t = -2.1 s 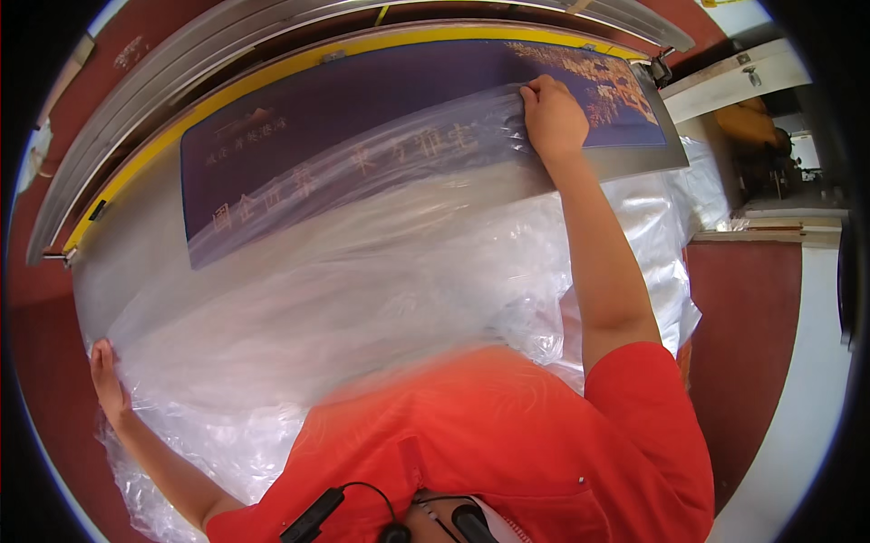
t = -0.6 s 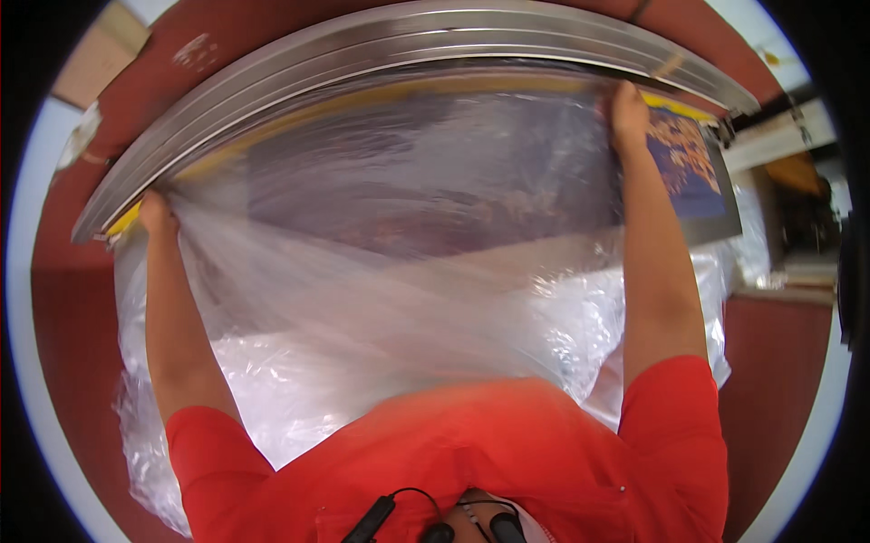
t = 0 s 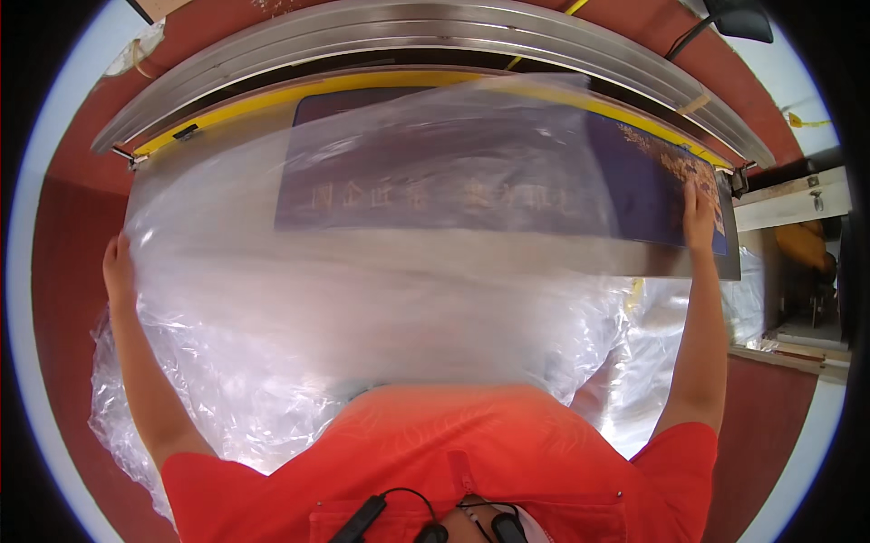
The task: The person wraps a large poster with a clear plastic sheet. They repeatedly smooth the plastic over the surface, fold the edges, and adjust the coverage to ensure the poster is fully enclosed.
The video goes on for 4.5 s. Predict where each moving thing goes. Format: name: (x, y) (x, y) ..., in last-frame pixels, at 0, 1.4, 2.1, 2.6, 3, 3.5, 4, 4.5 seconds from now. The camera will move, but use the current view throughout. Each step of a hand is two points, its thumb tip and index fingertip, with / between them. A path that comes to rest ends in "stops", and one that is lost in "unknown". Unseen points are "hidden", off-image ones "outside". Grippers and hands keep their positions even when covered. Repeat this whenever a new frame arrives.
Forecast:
clear plastic sheet: (374, 251) (256, 382) hidden hidden hidden hidden hidden hidden
clear plastic sheet: hidden hidden (614, 391) (642, 360) (644, 377) (638, 410) (623, 350) (538, 281)
left hand: (120, 243)/(126, 244) (291, 424)/(296, 420) (599, 179)/(603, 151) (607, 166)/(612, 142) (607, 164)/(610, 139) (566, 418)/(569, 400) (311, 343)/(311, 331) (156, 212)/(169, 199)
right hand: (686, 185)/(687, 179) (672, 223)/(680, 216) (625, 407)/(630, 417) (634, 329)/(634, 327) (630, 359)/(628, 357) (633, 380)/(647, 365) (773, 288)/(775, 278) (678, 207)/(699, 192)

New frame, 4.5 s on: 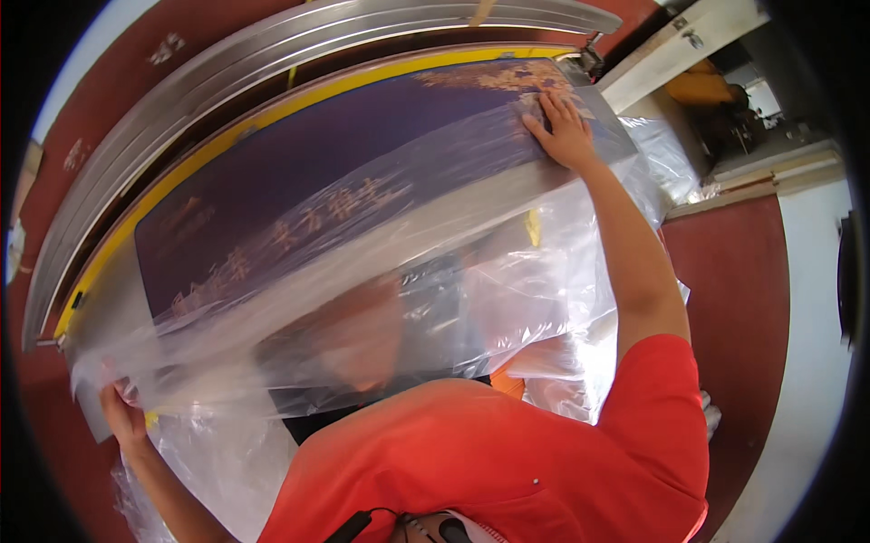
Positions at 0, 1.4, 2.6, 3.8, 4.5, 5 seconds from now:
clear plastic sheet: (394, 278) (330, 244) (422, 264) (506, 286) (274, 398) (222, 383)
left hand: (89, 373)/(93, 356) (102, 342)/(91, 325) (113, 278)/(101, 254) (264, 267)/(267, 214) (127, 435)/(107, 402) (107, 415)/(115, 426)
right hand: (532, 122)/(552, 96) (540, 102)/(557, 81) (609, 131)/(617, 120) (561, 370)/(557, 366) (540, 117)/(534, 124) (276, 184)/(299, 177)

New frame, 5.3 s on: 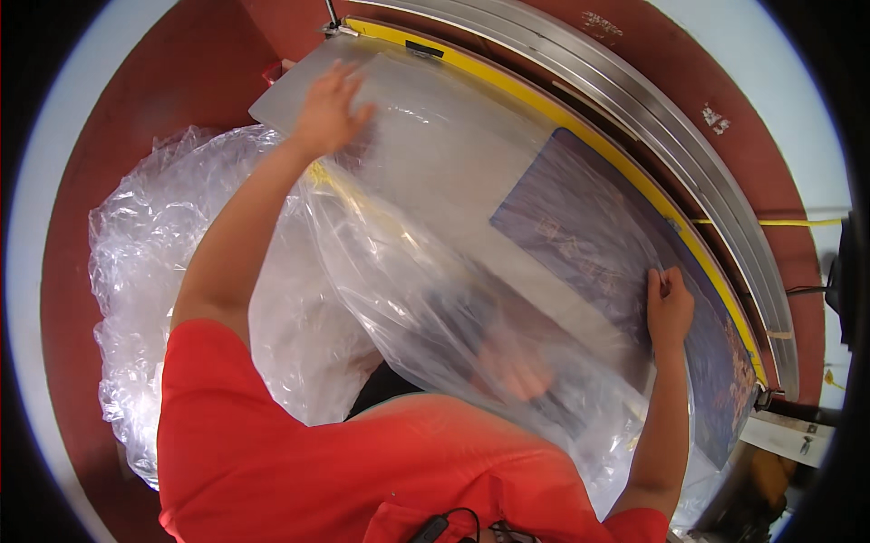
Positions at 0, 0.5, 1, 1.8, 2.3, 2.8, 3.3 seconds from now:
clear plastic sheet: (469, 278) (475, 265) (476, 265) (580, 350) (576, 351) (576, 334) (579, 299)
left hand: (368, 102)/(365, 76) (365, 63)/(352, 61) (374, 58)/(369, 65) (313, 60)/(303, 57) (267, 67)/(272, 55) (268, 55)/(264, 51) (370, 24)/(350, 27)
right hand: (657, 273)/(664, 285) (655, 275)/(660, 287) (655, 276)/(661, 287) (699, 402)/(728, 386) (716, 353)/(718, 356) (736, 364)/(731, 368) (749, 331)/(745, 343)

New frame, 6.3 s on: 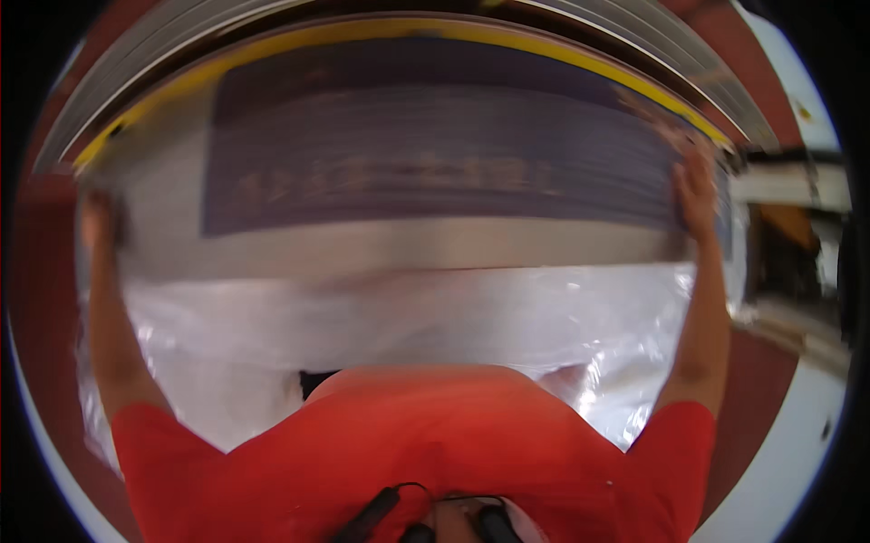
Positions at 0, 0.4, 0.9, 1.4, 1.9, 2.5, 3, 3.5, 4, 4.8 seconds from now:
clear plastic sheet: (401, 238) (311, 264) (229, 296) (383, 287) (452, 244) (452, 254) (457, 255) (448, 228) (428, 183) (424, 180)
left hand: (106, 187)/(102, 184) (111, 178)/(110, 181) (116, 171)/(115, 174) (123, 160)/(116, 163) (112, 176)/(109, 181) (103, 207)/(102, 208) (79, 235)/(84, 226) (71, 198)/(78, 194) (120, 111)/(110, 129) (119, 123)/(125, 126)
right hand: (687, 179)/(698, 159) (271, 296)/(240, 260) (192, 317)/(196, 339) (809, 321)/(808, 319) (679, 214)/(702, 188) (645, 163)/(657, 153) (642, 157)/(654, 149) (684, 145)/(677, 152) (668, 93)/(671, 109) (683, 100)/(672, 100)

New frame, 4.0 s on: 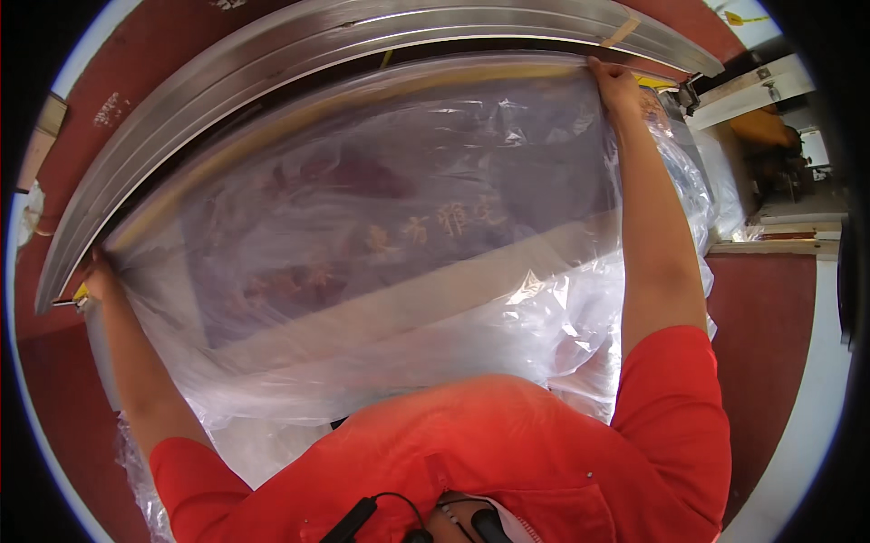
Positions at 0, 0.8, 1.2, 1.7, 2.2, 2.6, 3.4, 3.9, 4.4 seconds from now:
clear plastic sheet: (394, 238) (390, 235) (392, 265) (442, 269) (439, 322) (447, 269) (337, 330) (305, 353) (446, 312)
left hand: (97, 244)/(93, 261) (100, 254)/(106, 255) (89, 308)/(84, 311) (503, 89)/(488, 101) (105, 404)/(109, 403) (107, 279)/(104, 280) (116, 298)/(115, 303) (116, 296)/(116, 297) (115, 282)/(112, 284)
right hand: (591, 59)/(600, 73) (607, 60)/(597, 63) (545, 89)/(545, 96) (521, 95)/(525, 97) (514, 246)/(511, 230) (772, 139)/(773, 108) (332, 273)/(311, 253) (296, 467)/(300, 450) (790, 245)/(779, 220)

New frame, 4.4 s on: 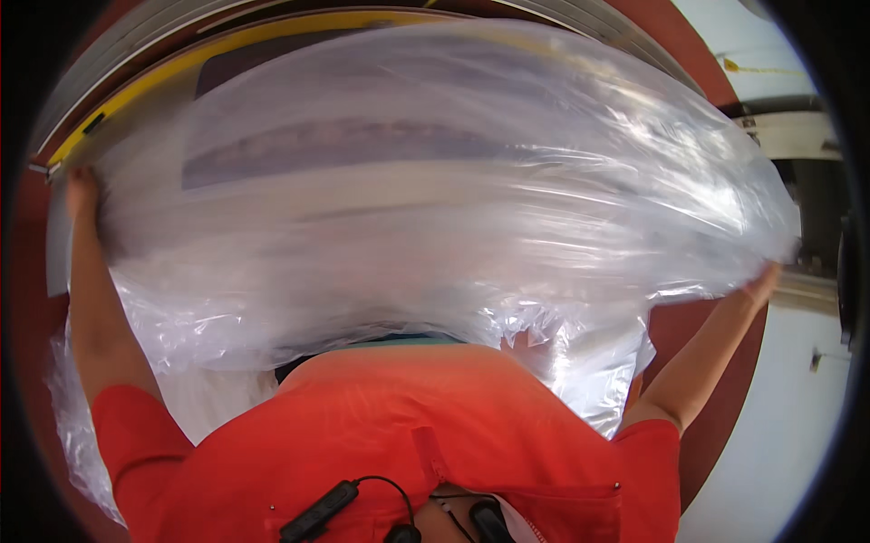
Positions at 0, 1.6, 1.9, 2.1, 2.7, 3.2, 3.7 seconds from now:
clear plastic sheet: (435, 197) (425, 210) (415, 174) (399, 172) (391, 158) (384, 156) (340, 152)
left hand: (84, 167)/(80, 171) (50, 238)/(47, 243) (34, 213)/(33, 220) (50, 178)/(47, 184) (61, 165)/(56, 164) (63, 160)/(58, 165) (63, 157)/(63, 161)
right hand: (743, 225)/(733, 206) (607, 103)/(614, 107) (644, 95)/(637, 101) (626, 91)/(627, 99) (633, 81)/(628, 89) (636, 89)/(628, 93) (650, 74)/(639, 71)

